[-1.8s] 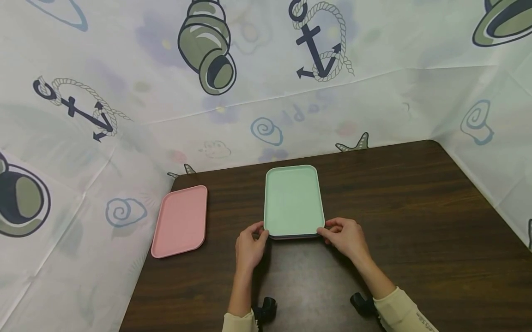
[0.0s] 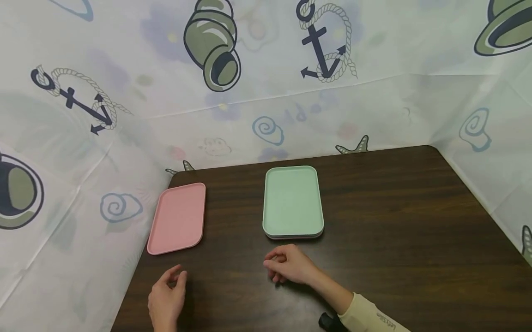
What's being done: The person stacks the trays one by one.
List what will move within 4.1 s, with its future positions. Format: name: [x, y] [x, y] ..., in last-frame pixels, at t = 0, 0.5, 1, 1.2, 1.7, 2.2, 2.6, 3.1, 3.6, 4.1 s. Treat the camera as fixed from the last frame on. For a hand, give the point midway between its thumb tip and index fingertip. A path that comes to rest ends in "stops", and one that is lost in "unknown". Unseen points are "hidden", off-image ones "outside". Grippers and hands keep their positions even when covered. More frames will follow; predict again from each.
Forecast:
pink tray: [178, 219] [178, 219] [179, 218] [179, 218] [187, 219] [203, 234] [204, 238] [194, 246] [190, 224] [194, 198]
left hand: [176, 269] [145, 261] unknown
right hand: [258, 263] [239, 261] [229, 249] [227, 246] [228, 243] [227, 238] [227, 239] [218, 240] [218, 224] [226, 206]

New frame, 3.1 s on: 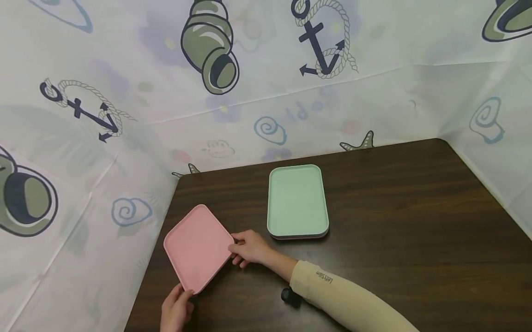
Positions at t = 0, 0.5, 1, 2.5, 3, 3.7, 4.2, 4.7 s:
pink tray: [199, 248] [194, 227] [195, 202] [269, 162] [290, 175] [296, 192] [296, 196] [296, 197]
left hand: [184, 285] [177, 264] [176, 240] [235, 196] [255, 203] [262, 213] stops
right hand: [222, 241] [222, 225] [228, 208] [299, 193] [312, 204] [315, 216] stops

